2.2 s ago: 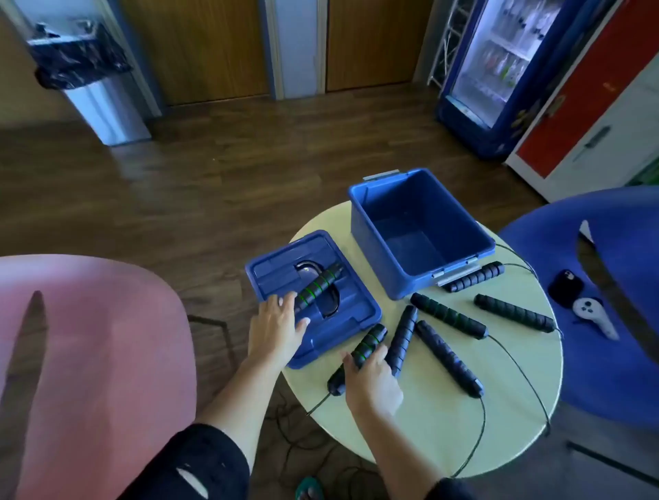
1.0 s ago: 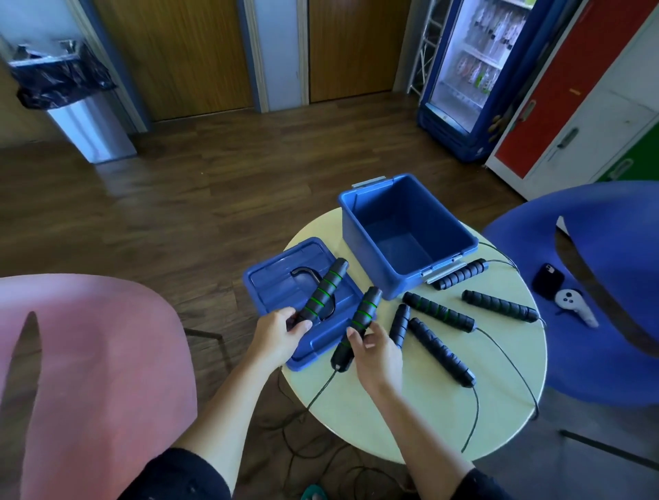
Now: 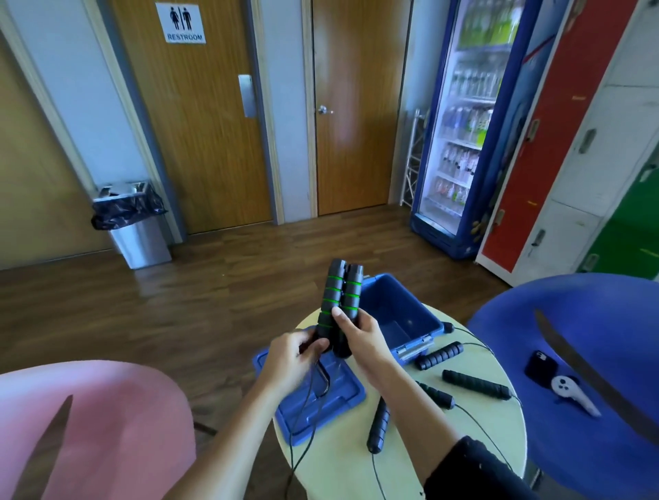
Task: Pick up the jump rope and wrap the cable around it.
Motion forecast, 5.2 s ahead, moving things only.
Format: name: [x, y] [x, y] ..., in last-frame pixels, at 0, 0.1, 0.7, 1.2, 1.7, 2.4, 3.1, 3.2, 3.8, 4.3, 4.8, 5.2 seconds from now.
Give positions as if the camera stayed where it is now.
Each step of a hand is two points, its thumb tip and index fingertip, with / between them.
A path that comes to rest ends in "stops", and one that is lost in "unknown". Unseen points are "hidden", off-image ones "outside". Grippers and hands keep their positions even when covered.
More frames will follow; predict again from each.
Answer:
jump rope with green-striped black handles: [341, 304] [340, 301] [319, 278] [304, 246] [314, 234] [211, 186] [210, 168] [209, 174] [206, 182] [208, 209] [219, 216] [203, 202]
left hand: [328, 339]/[333, 346] [327, 335]/[331, 341] [323, 231]/[316, 241] [297, 205]/[286, 215] [323, 279]/[309, 235] [229, 174]/[246, 200] [250, 172]/[248, 183] [247, 178]/[245, 187] [242, 190]/[242, 199] [238, 211]/[249, 222] [244, 216]/[245, 231] [232, 212]/[228, 220]
right hand: [333, 311]/[328, 316] [331, 309]/[327, 313] [312, 277]/[312, 285] [301, 279]/[312, 233] [317, 245]/[314, 244] [281, 181]/[275, 216] [264, 251]/[266, 314] [263, 263]/[277, 305] [257, 254]/[271, 276] [243, 219]/[267, 224] [260, 200]/[267, 216] [271, 222]/[276, 263]

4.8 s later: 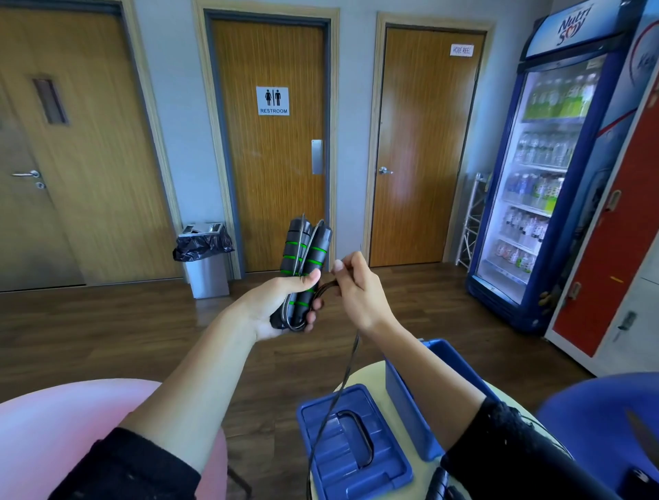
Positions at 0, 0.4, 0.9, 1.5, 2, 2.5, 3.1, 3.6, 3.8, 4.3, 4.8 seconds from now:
jump rope with green-striped black handles: [301, 272] [289, 258] [301, 290] [302, 280] [281, 251] [244, 255] [270, 263] [257, 217] [244, 211] [286, 262] [269, 199]
left hand: [323, 275]/[321, 288] [314, 271]/[308, 277] [315, 325]/[303, 314] [306, 328]/[305, 315] [302, 286]/[299, 275] [253, 295]/[245, 275] [269, 317]/[258, 301] [286, 255]/[276, 248] [274, 245]/[259, 238] [281, 302]/[266, 290] [289, 240]/[297, 219]
right hand: [336, 261]/[339, 275] [341, 280]/[341, 319] [291, 260]/[310, 270] [302, 259]/[318, 265] [297, 259]/[305, 296] [286, 268]/[311, 306] [269, 217]/[291, 231] [284, 221]/[297, 263] [302, 233]/[313, 272] [264, 234]/[270, 214] [293, 207]/[299, 232]

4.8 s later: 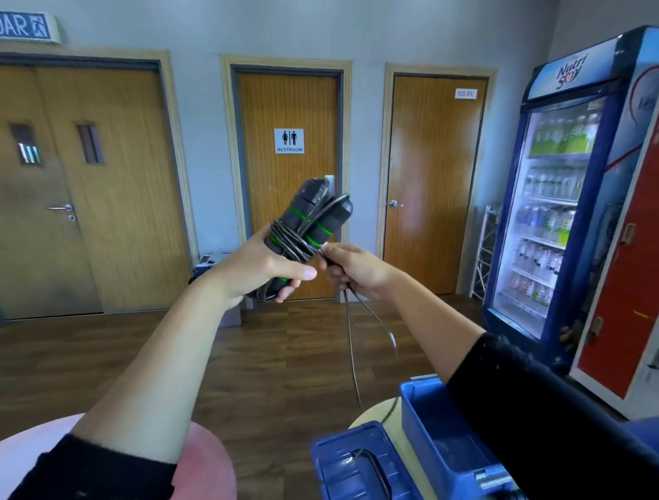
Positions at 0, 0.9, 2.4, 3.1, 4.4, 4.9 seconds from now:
jump rope with green-striped black handles: [297, 239] [318, 300] [306, 283] [311, 267] [334, 291] [318, 299]
left hand: [316, 277]/[322, 257] [312, 337]/[316, 300] [295, 312]/[300, 272] [326, 305]/[314, 302] [362, 309]/[344, 291] [334, 297]/[328, 309]
right hand: [317, 245]/[322, 268] [304, 268]/[323, 268] [323, 271]/[337, 252] [329, 254]/[335, 267] [321, 275]/[331, 262] [337, 260]/[333, 266]

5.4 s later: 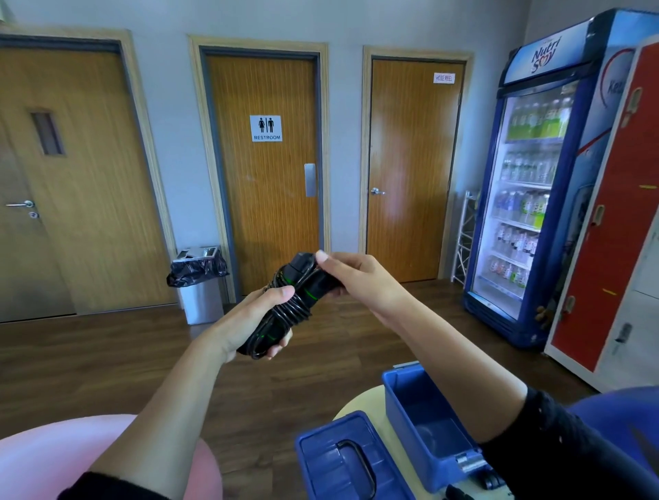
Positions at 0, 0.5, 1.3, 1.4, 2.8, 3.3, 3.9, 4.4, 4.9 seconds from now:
jump rope with green-striped black handles: [288, 303] [288, 297] [302, 283] [303, 282] [295, 291] [316, 283] [317, 263] [321, 251] [334, 265]
left hand: [300, 293]/[300, 315] [295, 276]/[307, 301] [300, 256]/[325, 297] [302, 255]/[327, 296] [302, 265]/[316, 300] [340, 322]/[308, 244] [286, 228]/[288, 244] [283, 214]/[284, 236] [299, 229]/[299, 251]
right hand: [320, 251]/[307, 266] [321, 262]/[313, 246] [316, 248]/[318, 236] [314, 251]/[316, 235] [318, 290]/[321, 303] [311, 234]/[327, 279] [346, 224]/[350, 244] [349, 211]/[351, 228] [361, 228]/[360, 242]

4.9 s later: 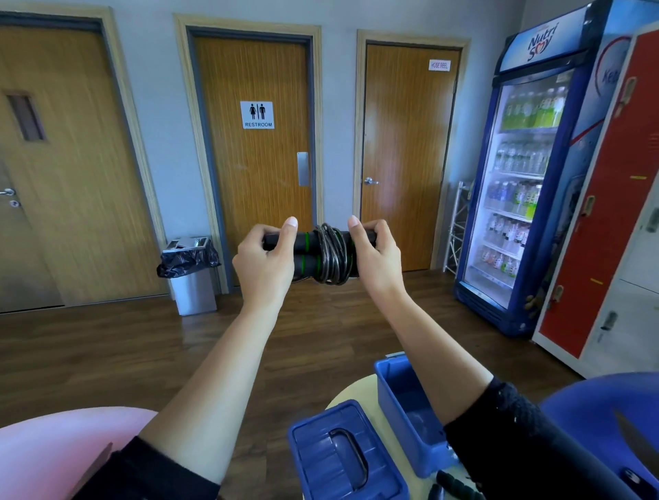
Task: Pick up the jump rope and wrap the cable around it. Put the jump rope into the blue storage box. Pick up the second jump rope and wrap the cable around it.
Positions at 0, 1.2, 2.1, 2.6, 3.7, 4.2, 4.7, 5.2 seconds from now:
jump rope with green-striped black handles: [326, 255] [439, 365] [408, 416] [408, 415] [409, 415] [415, 417] stops
jump rope with blue-black handles: [436, 492] [436, 492] [436, 492] [436, 492] [436, 492] [436, 492] [436, 492] outside
left hand: [290, 216]/[290, 240] [403, 369]/[389, 364] [399, 401]/[385, 385] [399, 401]/[385, 386] [399, 401]/[385, 389] [408, 400]/[392, 387] [430, 487]/[422, 489] outside
right hand: [354, 216]/[354, 231] [427, 356]/[437, 357] [397, 392]/[408, 395] [400, 402]/[411, 400] [401, 404]/[412, 394] [421, 392]/[426, 380] [466, 469]/[478, 471] outside

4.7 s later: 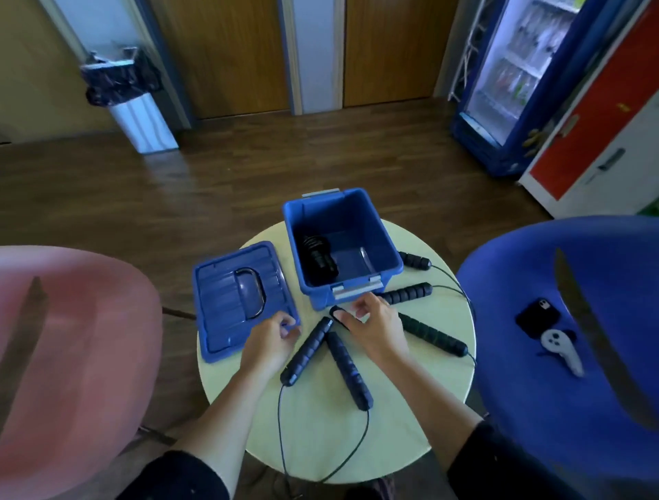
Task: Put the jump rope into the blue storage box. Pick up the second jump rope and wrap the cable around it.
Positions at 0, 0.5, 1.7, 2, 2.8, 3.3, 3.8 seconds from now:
jump rope with blue-black handles: [329, 359] [326, 351] [251, 314] [219, 309] [69, 228] [46, 212] outside
left hand: [301, 324]/[295, 324] [304, 369]/[294, 348] [233, 351]/[241, 327] [171, 289]/[196, 308] [20, 135]/[41, 161] [55, 312]/[98, 208] outside
right hand: [337, 312]/[354, 312] [340, 374]/[355, 362] [237, 336]/[242, 328] [195, 331]/[215, 314] [68, 313]/[100, 211] [19, 253]/[46, 209] outside

